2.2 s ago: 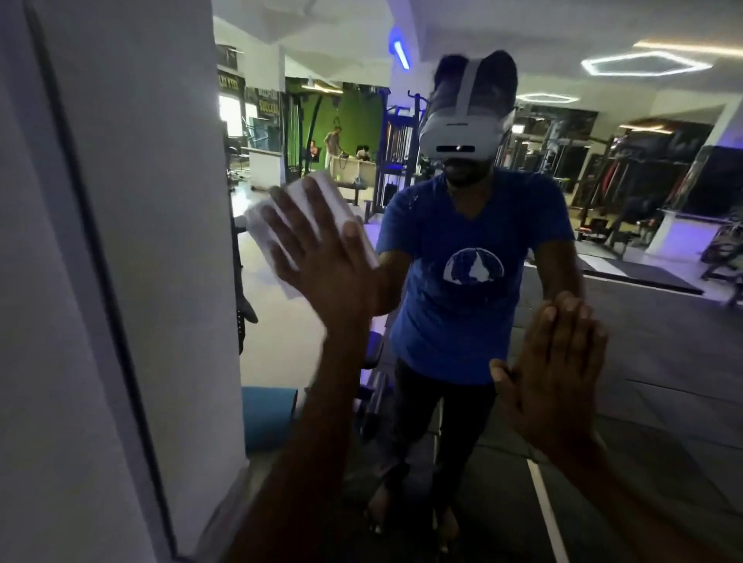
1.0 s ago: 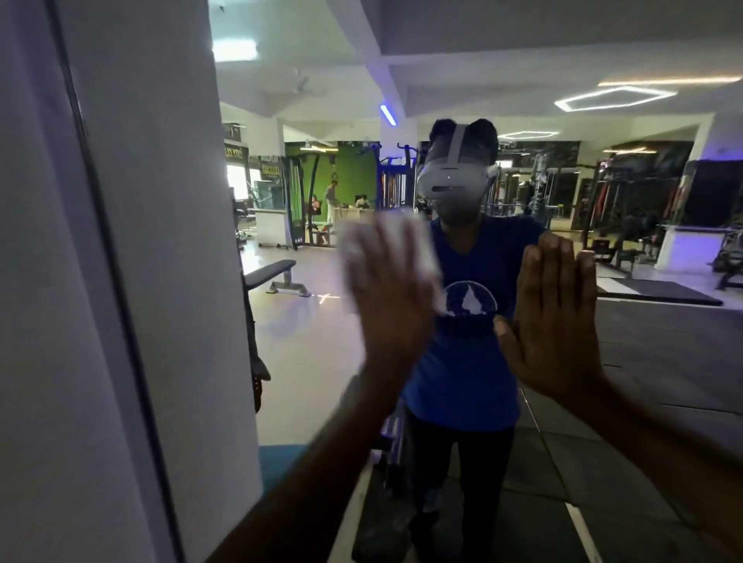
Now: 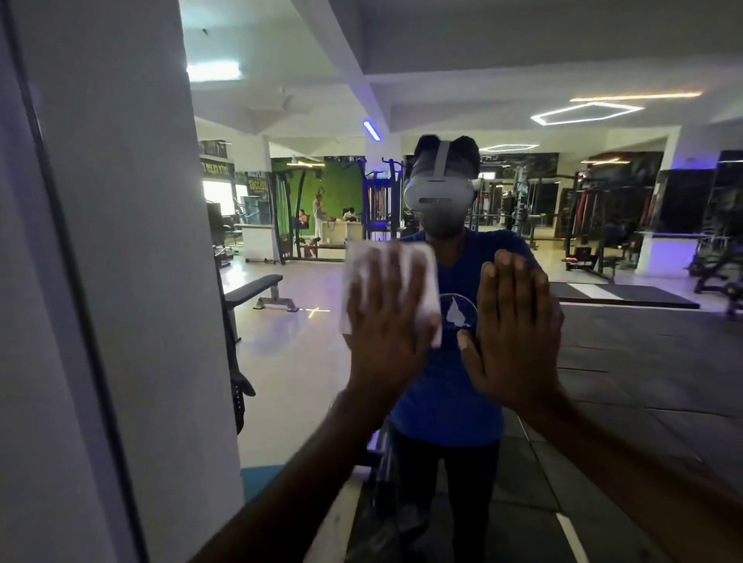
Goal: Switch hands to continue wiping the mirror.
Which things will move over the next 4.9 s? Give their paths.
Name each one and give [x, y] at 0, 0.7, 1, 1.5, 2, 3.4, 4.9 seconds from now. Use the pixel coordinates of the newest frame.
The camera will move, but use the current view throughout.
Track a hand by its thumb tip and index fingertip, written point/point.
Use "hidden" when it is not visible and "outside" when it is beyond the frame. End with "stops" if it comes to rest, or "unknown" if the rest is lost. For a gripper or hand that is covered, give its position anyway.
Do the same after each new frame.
folded white cloth: [391, 293] [357, 314] [358, 353] [359, 338] [353, 279] [307, 262] [581, 252]
left hand: [426, 300]/[407, 248] [392, 323]/[364, 278] [394, 366]/[370, 318] [395, 345]/[366, 299] [402, 279]/[366, 237] [357, 260]/[321, 219] [627, 263]/[619, 207]
right hand: [464, 321]/[497, 263] [465, 320]/[497, 262] [466, 318]/[499, 261] [465, 320]/[496, 263] [464, 320]/[494, 263] [490, 291]/[526, 229] [641, 310]/[701, 247]

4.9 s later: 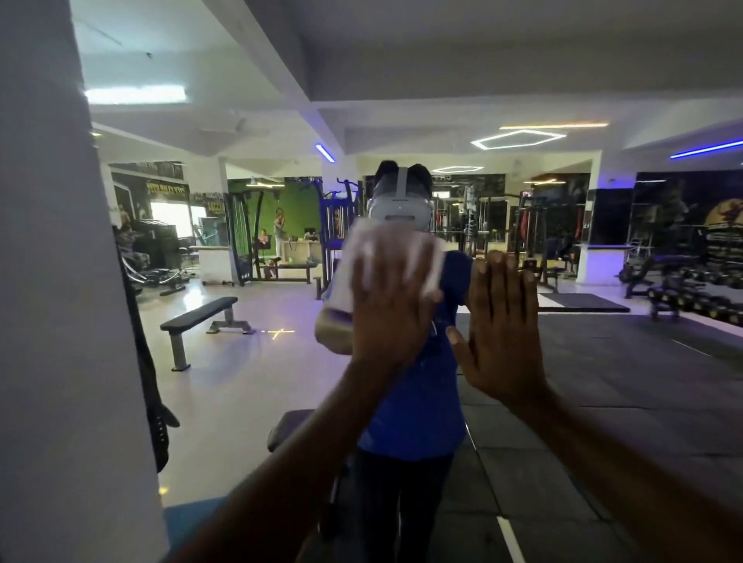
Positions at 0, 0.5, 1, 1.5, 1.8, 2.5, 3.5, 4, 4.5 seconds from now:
folded white cloth: [387, 269] [378, 242] [336, 147] [319, 239] [353, 310] [391, 446] [247, 494] [291, 532] [367, 529]
left hand: [424, 278]/[411, 231] [419, 270]/[421, 220] [388, 157]/[373, 103] [355, 219]/[315, 186] [391, 327]/[380, 283] [427, 461]/[408, 417] [262, 492]/[222, 484] [274, 520]/[246, 531] [392, 523]/[338, 512]
right hand: [452, 317]/[488, 262] [462, 314]/[495, 259] [493, 274]/[528, 215] [495, 315]/[526, 260] [492, 393]/[516, 342] [463, 480]/[492, 430] [438, 552]/[457, 491] outside/[425, 511] [469, 555]/[486, 496]

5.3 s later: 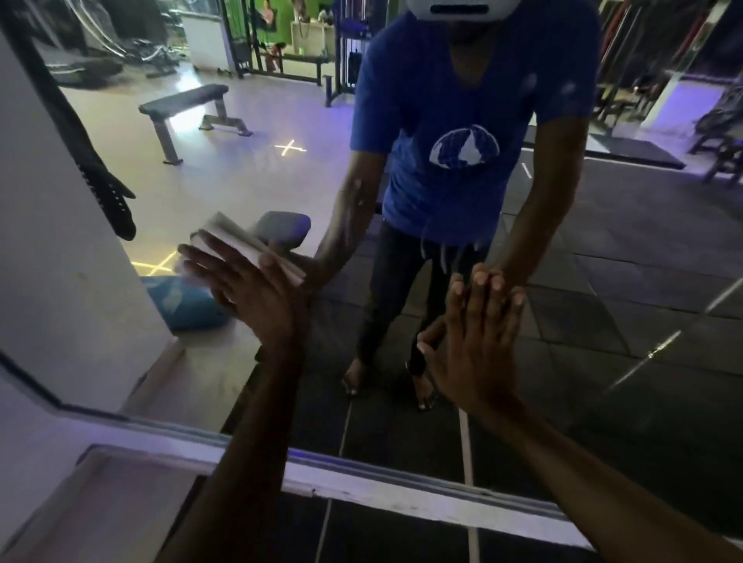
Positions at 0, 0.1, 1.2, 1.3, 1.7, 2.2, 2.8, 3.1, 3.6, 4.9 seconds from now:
folded white cloth: [238, 255] [323, 279] [182, 150] [235, 189] [243, 161] [287, 77] outside outside outside outside
left hand: [259, 244]/[207, 241] [380, 286]/[321, 252] [237, 156]/[182, 103] [258, 164]/[204, 145] [266, 138]/[203, 115] [348, 84]/[284, 5] outside [352, 50]/outside outside outside
right hand: [423, 331]/[464, 275] [425, 331]/[465, 276] [450, 252]/[505, 174] [461, 242]/[519, 160] [450, 253]/[513, 175] [441, 192]/[498, 95] [461, 88]/outside [462, 82]/outside [465, 86]/outside outside

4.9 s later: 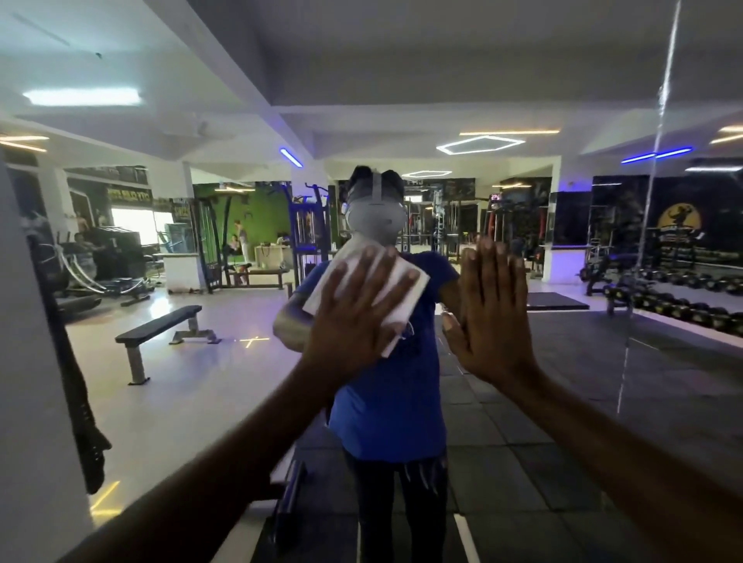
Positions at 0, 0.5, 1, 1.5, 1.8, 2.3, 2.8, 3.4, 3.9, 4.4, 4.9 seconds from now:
folded white cloth: [366, 295] [382, 242] [366, 181] [375, 158] [412, 171] [529, 155] [581, 142] [534, 224] [527, 324] [452, 399] [415, 464]
left hand: [396, 311]/[401, 263] [405, 259]/[410, 209] [399, 182]/[374, 129] [409, 150]/[366, 110] [451, 176]/[418, 117] [580, 166]/[578, 109] [624, 170]/[630, 105] [575, 215]/[531, 177] [563, 334]/[546, 283] [478, 419]/[471, 368] [443, 471]/[418, 428]
right hand: [445, 305]/[475, 251] [516, 289]/[548, 232] [542, 291]/[570, 235] [555, 230]/[591, 168] [553, 235]/[592, 172] [624, 220]/[670, 155] [649, 223]/[686, 159] [654, 229]/[706, 171] [608, 328]/[633, 273] [550, 378]/[569, 325] [530, 454]/[553, 403]

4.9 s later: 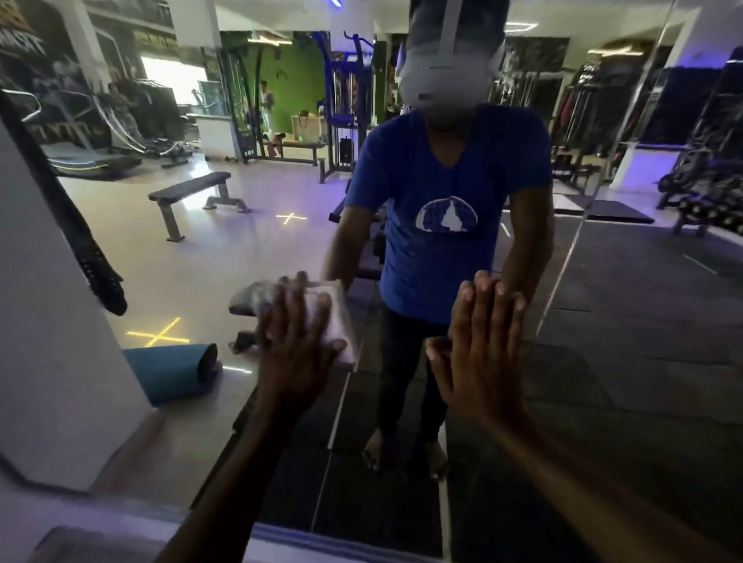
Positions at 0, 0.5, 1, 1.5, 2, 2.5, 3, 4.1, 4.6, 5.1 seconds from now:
folded white cloth: [303, 324] [233, 335] [240, 337] [318, 341] [295, 372] [262, 313] [236, 320] [424, 310] [371, 199] [442, 184]
left hand: [335, 336]/[316, 290] [244, 326]/[200, 320] [246, 328]/[211, 343] [353, 351]/[300, 322] [336, 384]/[285, 352] [300, 310]/[242, 292] [270, 307]/[211, 297] [468, 325]/[451, 271] [408, 202]/[373, 144] [499, 179]/[448, 124]
right hand: [435, 335]/[474, 283] [431, 382]/[458, 333] [404, 406]/[448, 362] [398, 397]/[430, 348] [386, 391]/[419, 344] [370, 351]/[393, 295] [367, 348]/[390, 286] [513, 339]/[557, 273] [552, 305]/[612, 233] [559, 313]/[609, 242]

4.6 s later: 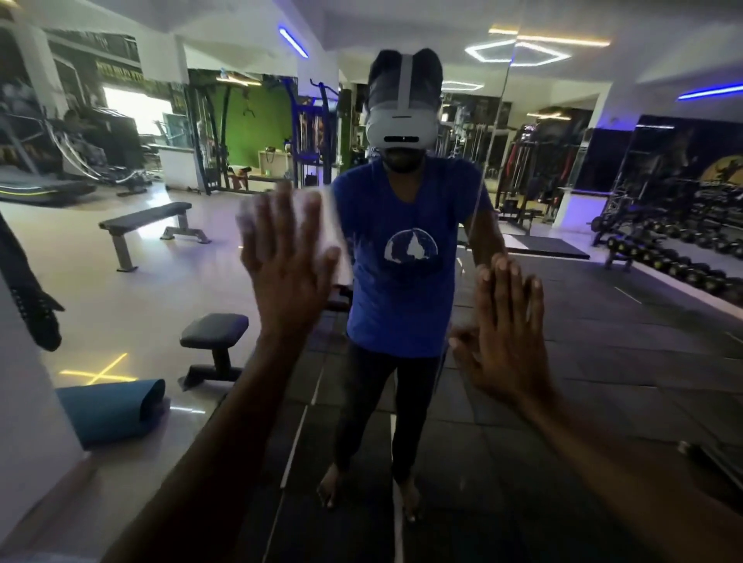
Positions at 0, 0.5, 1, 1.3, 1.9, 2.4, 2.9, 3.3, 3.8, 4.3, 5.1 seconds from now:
folded white cloth: [296, 237] [352, 227] [380, 355] [401, 296] [394, 393] [361, 414] [350, 417] [423, 385] [441, 273] [540, 88] outside
left hand: [328, 240]/[297, 193] [397, 224]/[356, 181] [410, 378]/[411, 329] [445, 312]/[415, 264] [428, 408]/[397, 371] [386, 424]/[341, 399] [380, 413]/[321, 404] [455, 410]/[434, 368] [469, 290]/[444, 244] [577, 110]/[591, 24] outside
right hand: [453, 326]/[491, 268] [458, 333]/[490, 274] [455, 356]/[492, 303] [454, 395]/[486, 347] [452, 428]/[478, 381] [453, 449]/[473, 393] [451, 456]/[468, 409] [491, 447]/[516, 400] [570, 349]/[601, 300] [634, 163]/[695, 87] [709, 106]/outside

